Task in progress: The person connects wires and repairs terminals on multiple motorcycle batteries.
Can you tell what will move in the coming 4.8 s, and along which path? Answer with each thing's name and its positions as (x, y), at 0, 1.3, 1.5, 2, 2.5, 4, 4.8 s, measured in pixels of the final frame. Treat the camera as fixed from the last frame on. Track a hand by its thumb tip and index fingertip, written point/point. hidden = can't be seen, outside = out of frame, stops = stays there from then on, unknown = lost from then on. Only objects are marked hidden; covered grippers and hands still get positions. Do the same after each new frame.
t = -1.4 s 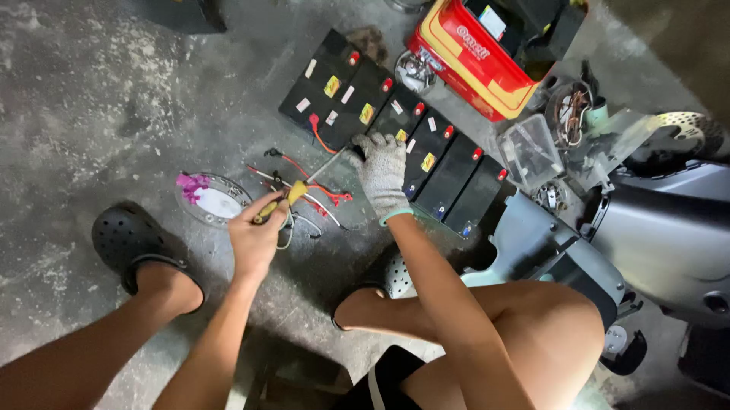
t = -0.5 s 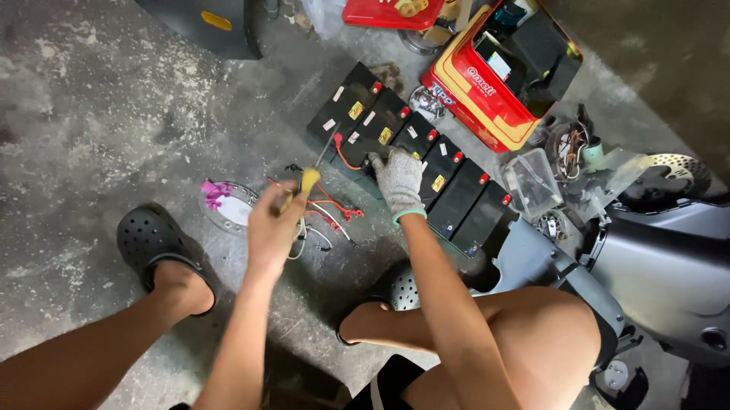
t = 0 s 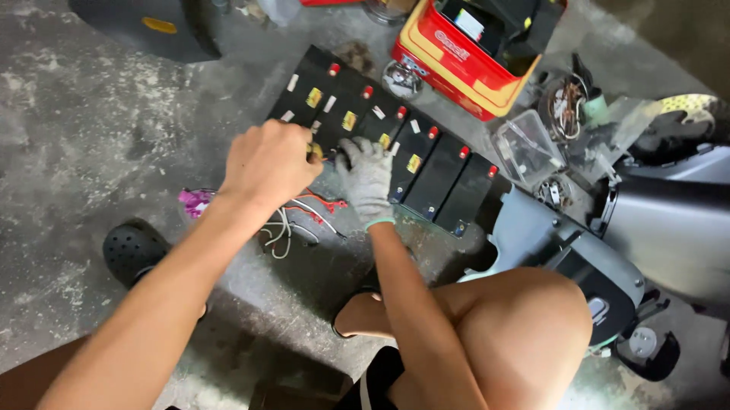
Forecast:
yellow and black screwdriver: (314, 150) hidden hidden hidden hidden (363, 132) (307, 136)
left hand: (313, 158)/(303, 152) (336, 144)/(348, 141) (315, 149)/(311, 148) (343, 149)/(346, 136) (328, 132)/(318, 130) (325, 149)/(314, 109) (289, 93)/(243, 109)
right hand: (337, 158)/(342, 141) (330, 165)/(344, 146) (329, 166)/(343, 144) (335, 167)/(341, 160) (320, 166)/(309, 165) (322, 144)/(300, 129) (305, 189)/(302, 186)

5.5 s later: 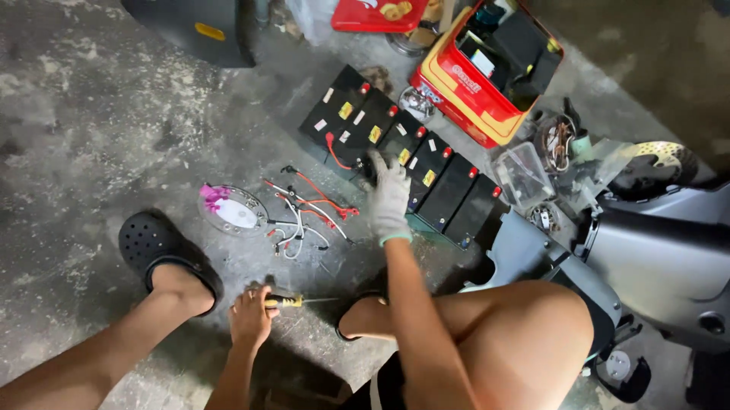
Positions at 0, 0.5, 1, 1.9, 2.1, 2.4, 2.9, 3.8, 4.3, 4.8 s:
yellow and black screwdriver: (293, 302) (293, 299) (292, 303) (290, 329) stops
short red battery cable: (335, 157) (333, 150) (331, 158) (325, 173) stops
short white battery cable: (297, 253) (297, 253) (297, 253) (297, 253) (297, 253) (297, 253) (294, 264) (296, 264) (311, 282) (346, 230)
left hand: (258, 254)/(251, 260) (245, 275)/(236, 274) (277, 276)/(266, 269) (279, 267)/(274, 263) (273, 251)/(266, 241) (273, 248)/(273, 238) (269, 255)/(270, 248) (289, 258)/(278, 266) (293, 284)/(291, 302) (338, 219)/(339, 220)
right hand: (364, 179)/(376, 145) (360, 171)/(365, 168) (342, 187)/(344, 181) (369, 206)/(361, 201) (353, 249)/(359, 238) (333, 275)/(331, 270) (334, 285)/(335, 283) (321, 292)/(327, 291) (330, 282)/(340, 286) (353, 218)/(352, 212)

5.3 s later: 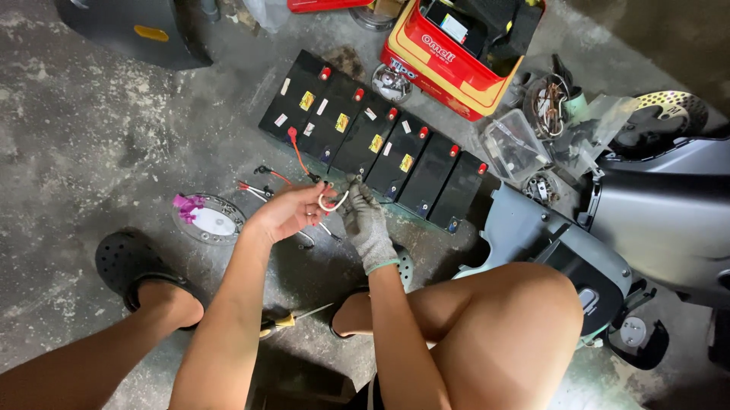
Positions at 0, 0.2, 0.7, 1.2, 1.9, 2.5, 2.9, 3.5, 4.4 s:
short white battery cable: (331, 210) (329, 210) (330, 203) (328, 198) (333, 219) (328, 215) (333, 203) (332, 193) (347, 182)
left hand: (320, 186)/(328, 191) (318, 186)/(325, 191) (313, 182)/(322, 183) (310, 176)/(318, 179) (298, 165)/(300, 153) (324, 175)/(310, 168) (315, 171)/(319, 168) (317, 169)/(321, 166) (322, 162)/(328, 158)
right hand: (358, 186)/(351, 178) (356, 189)/(350, 183) (356, 185)/(353, 181) (347, 190)/(346, 187) (351, 208)/(348, 207) (343, 208)/(341, 203) (346, 201)/(345, 196) (348, 189)/(346, 185) (326, 173)/(326, 168)

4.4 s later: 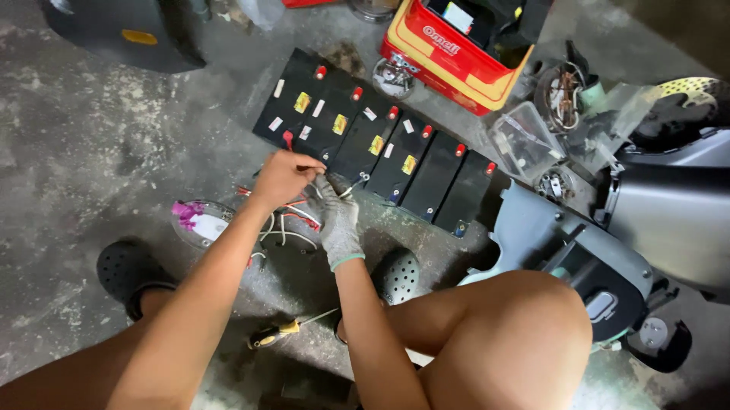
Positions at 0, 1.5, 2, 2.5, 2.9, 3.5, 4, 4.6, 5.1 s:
yellow and black screwdriver: (290, 327) (234, 271) (275, 204) (286, 196) (289, 193) (298, 175) (298, 168) hidden hidden
short white battery cable: (335, 196) (344, 189) (344, 189) (342, 189) (341, 189) (339, 181) (333, 180) (327, 181) (326, 178)
left hand: (315, 169)/(321, 164) (219, 300)/(218, 271) (267, 227)/(277, 195) (278, 221)/(284, 192) (280, 217)/(287, 186) (290, 195)/(291, 181) (288, 189)/(291, 175) (333, 133)/(321, 133) (347, 111)/(324, 104)
right hand: (320, 180)/(321, 174) (330, 174)/(330, 168) (329, 174)/(329, 170) (328, 173)/(327, 168) (326, 172)/(326, 168) (328, 160)/(328, 156) (326, 168)/(327, 167) (316, 175)/(317, 168) (316, 173)/(315, 167)

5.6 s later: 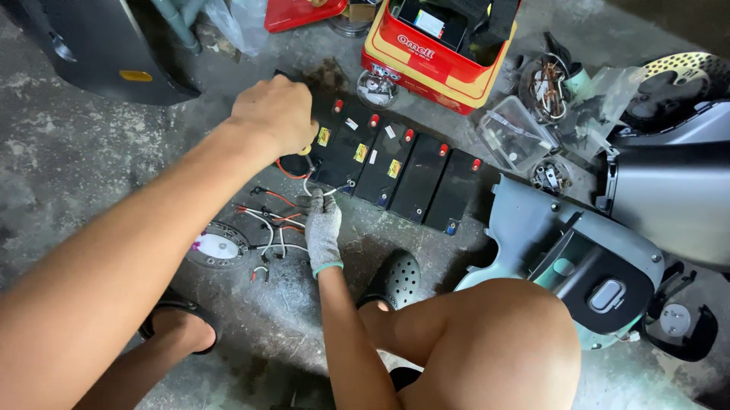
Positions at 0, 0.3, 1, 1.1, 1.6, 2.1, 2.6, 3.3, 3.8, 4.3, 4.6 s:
short white battery cable: (318, 195) (319, 197) (321, 198) (320, 199) (317, 202) (318, 201) (317, 200) (338, 196) (331, 197) stops
left hand: (315, 126)/(295, 110) (327, 140)/(304, 126) (314, 145)/(313, 135) (314, 163)/(314, 147) (327, 143)/(300, 124) (311, 146)/(321, 142) (310, 157)/(312, 141) (294, 151)/(295, 133) (319, 142)/(301, 132) (315, 139)/(304, 134) (311, 130)/(303, 126)
right hand: (317, 192)/(308, 196) (315, 193)/(312, 199) (314, 195)/(308, 194) (315, 196)/(309, 196) (324, 199)/(328, 201) (324, 194)/(330, 201) (323, 193)/(329, 202) (346, 188)/(346, 197) (332, 193)/(353, 178) (325, 202)/(347, 189) (325, 202)/(343, 192)

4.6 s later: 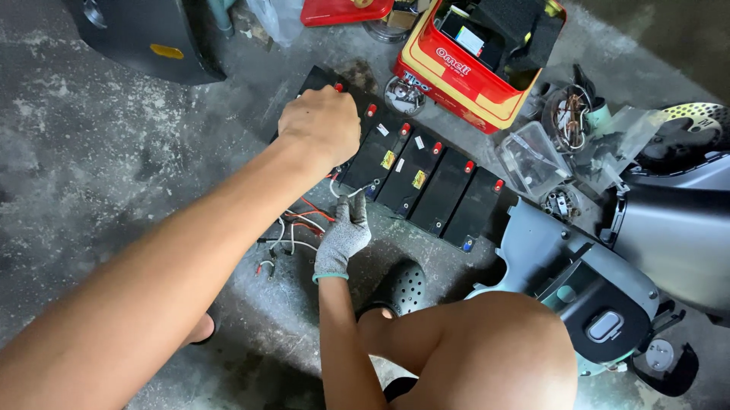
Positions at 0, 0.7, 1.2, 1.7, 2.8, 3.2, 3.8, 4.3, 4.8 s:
left hand: (348, 128)/(339, 123) (340, 137)/(332, 125) (349, 146)/(338, 130) (340, 146)/(341, 129) (341, 155)/(339, 132) (340, 159)/(339, 145) (323, 150)/(314, 136) (332, 153)/(324, 143) (323, 160)/(321, 142)
right hand: (343, 200)/(361, 192) (359, 204)/(348, 200) (350, 189)/(343, 192) (342, 187)/(334, 190) stops

